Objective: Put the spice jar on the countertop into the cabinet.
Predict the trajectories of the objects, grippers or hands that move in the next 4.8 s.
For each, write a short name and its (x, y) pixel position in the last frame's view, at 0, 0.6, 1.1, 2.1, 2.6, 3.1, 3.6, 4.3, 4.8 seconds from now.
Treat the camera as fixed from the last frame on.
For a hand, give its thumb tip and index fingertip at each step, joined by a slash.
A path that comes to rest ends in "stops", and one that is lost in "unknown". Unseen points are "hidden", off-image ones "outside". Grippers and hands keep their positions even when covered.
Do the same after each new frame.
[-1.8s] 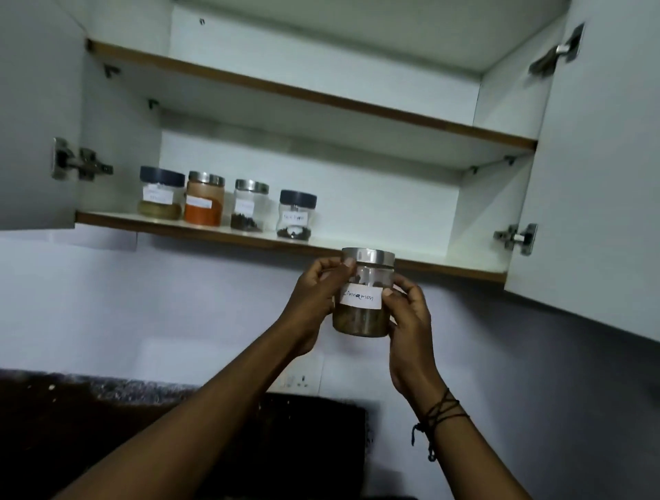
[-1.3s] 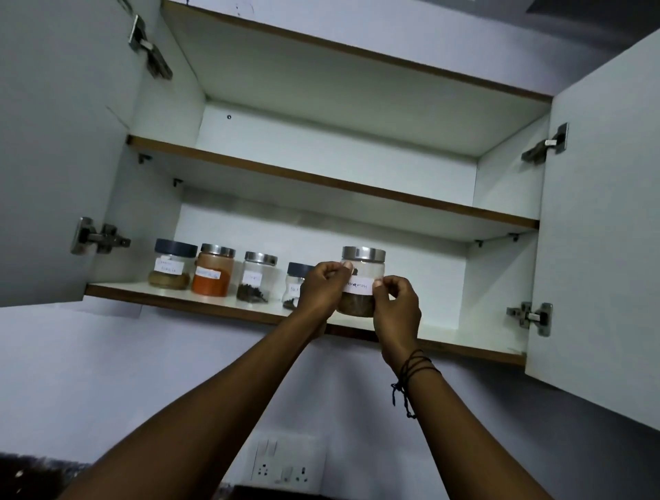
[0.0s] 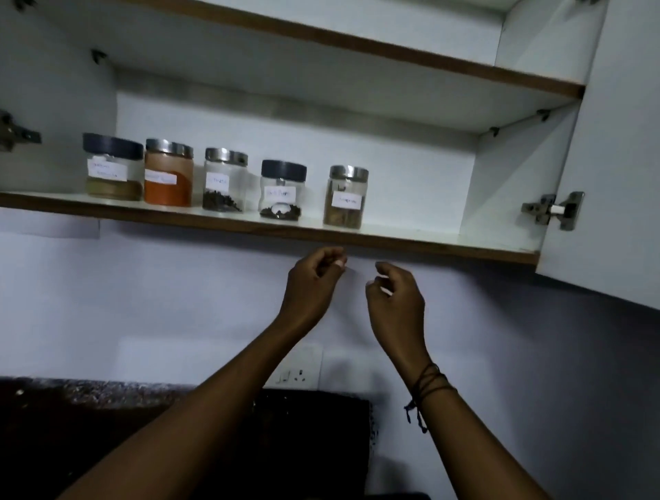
steel-lidded jar of brown spice: outside outside outside outside (353, 423) (398, 220) (408, 198) (396, 206) (392, 209)
left hand: (341, 261)/(345, 250) outside outside outside (326, 413)/(334, 404) (378, 199)/(371, 199) (392, 187)/(389, 181) (388, 212)/(387, 210) (424, 247)/(435, 246)
right hand: (373, 280)/(377, 261) outside outside outside (374, 430)/(381, 404) (427, 225)/(426, 212) (427, 219)/(423, 200) (397, 226)/(402, 221) (445, 264)/(448, 247)

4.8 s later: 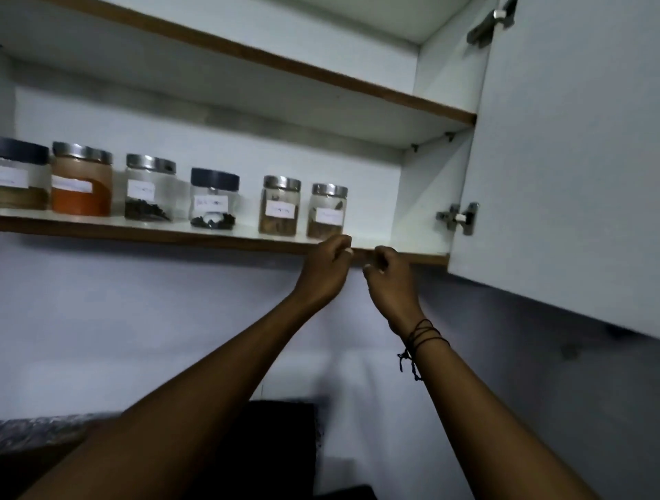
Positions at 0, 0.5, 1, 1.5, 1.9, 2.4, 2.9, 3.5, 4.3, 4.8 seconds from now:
steel-lidded jar of green fennel seeds: outside outside outside outside outside outside outside (395, 279) (388, 219) (373, 210)
left hand: (348, 249)/(358, 248) outside outside outside outside outside outside (375, 254)/(384, 257) (381, 193)/(360, 206) (361, 217)/(362, 206)
right hand: (367, 264)/(371, 249) outside outside outside outside outside outside (422, 274)/(421, 272) (406, 223)/(412, 216) (392, 220)/(384, 207)

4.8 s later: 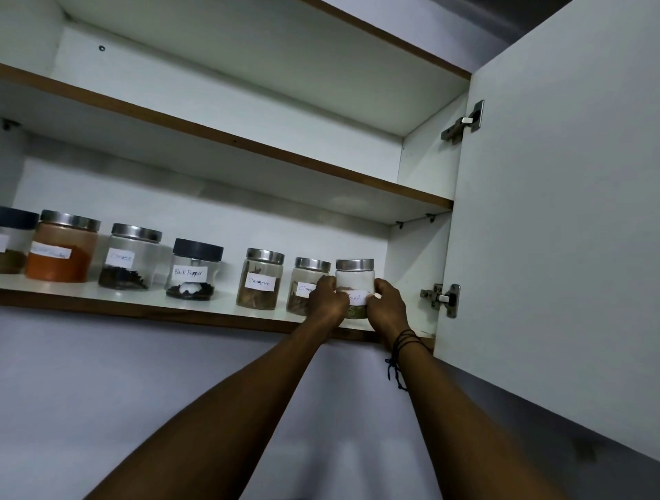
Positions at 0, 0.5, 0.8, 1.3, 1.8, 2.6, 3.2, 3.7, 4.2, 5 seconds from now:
dark-lidded jar of coriander powder: outside outside outside outside outside outside outside outside (403, 329) (402, 301)
left hand: (341, 295)/(343, 283) (354, 304)/(348, 299) (350, 303)/(355, 297) outside outside outside outside (349, 457)/(357, 462) (392, 317)/(381, 302) (389, 306)/(385, 288)
right hand: (372, 300)/(365, 285) (361, 310)/(361, 304) (371, 318)/(364, 312) outside outside outside outside (402, 499)/(408, 482) (431, 330)/(431, 313) (413, 328)/(410, 302)

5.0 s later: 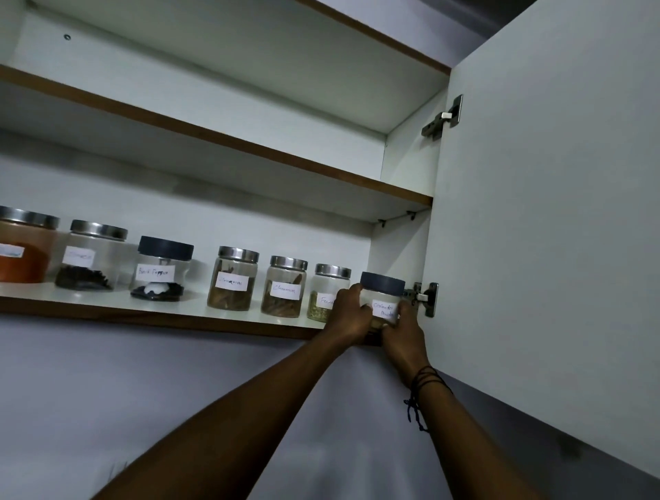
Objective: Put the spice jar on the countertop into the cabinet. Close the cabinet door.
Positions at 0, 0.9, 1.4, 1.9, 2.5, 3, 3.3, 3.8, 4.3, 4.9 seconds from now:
right wooden cabinet door: (547, 216) (547, 216) (547, 216) (604, 201) (595, 168) (401, 130) (343, 156) (287, 170) (278, 172) (222, 133)
left hand: (366, 306)/(363, 287) (417, 275)/(408, 263) outside/(650, 200) outside outside (366, 133)/(334, 58) (225, 175)/(227, 137) (199, 201)/(200, 174) (198, 208)/(202, 185) outside
right hand: (391, 329)/(388, 302) (412, 307)/(413, 277) outside outside outside (330, 197)/(357, 112) (211, 225)/(230, 161) (194, 245)/(209, 197) (193, 253)/(209, 203) outside

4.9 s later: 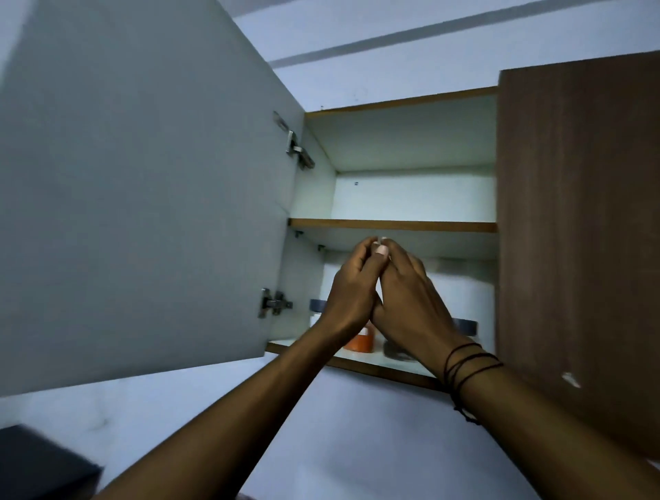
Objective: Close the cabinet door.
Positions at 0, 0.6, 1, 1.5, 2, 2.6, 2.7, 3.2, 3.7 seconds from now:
left wooden cabinet door: (144, 206) (144, 206) (125, 166) (112, 135) (325, 207) (367, 232) (365, 236) (357, 239) (352, 239)
left hand: (383, 247)/(392, 238) (42, 181)/(68, 170) (11, 181)/outside (72, 208)/(25, 114) (428, 275)/(378, 192) (512, 306)/(480, 259) (510, 307)/(482, 264) (499, 311)/(480, 276) (503, 315)/(478, 280)
right hand: (370, 293)/(373, 243) (51, 237)/(58, 170) outside/(26, 164) (11, 217)/(70, 153) (390, 277)/(389, 229) (487, 305)/(471, 290) (490, 304)/(470, 294) (495, 313)/(486, 308) (491, 334)/(481, 320)

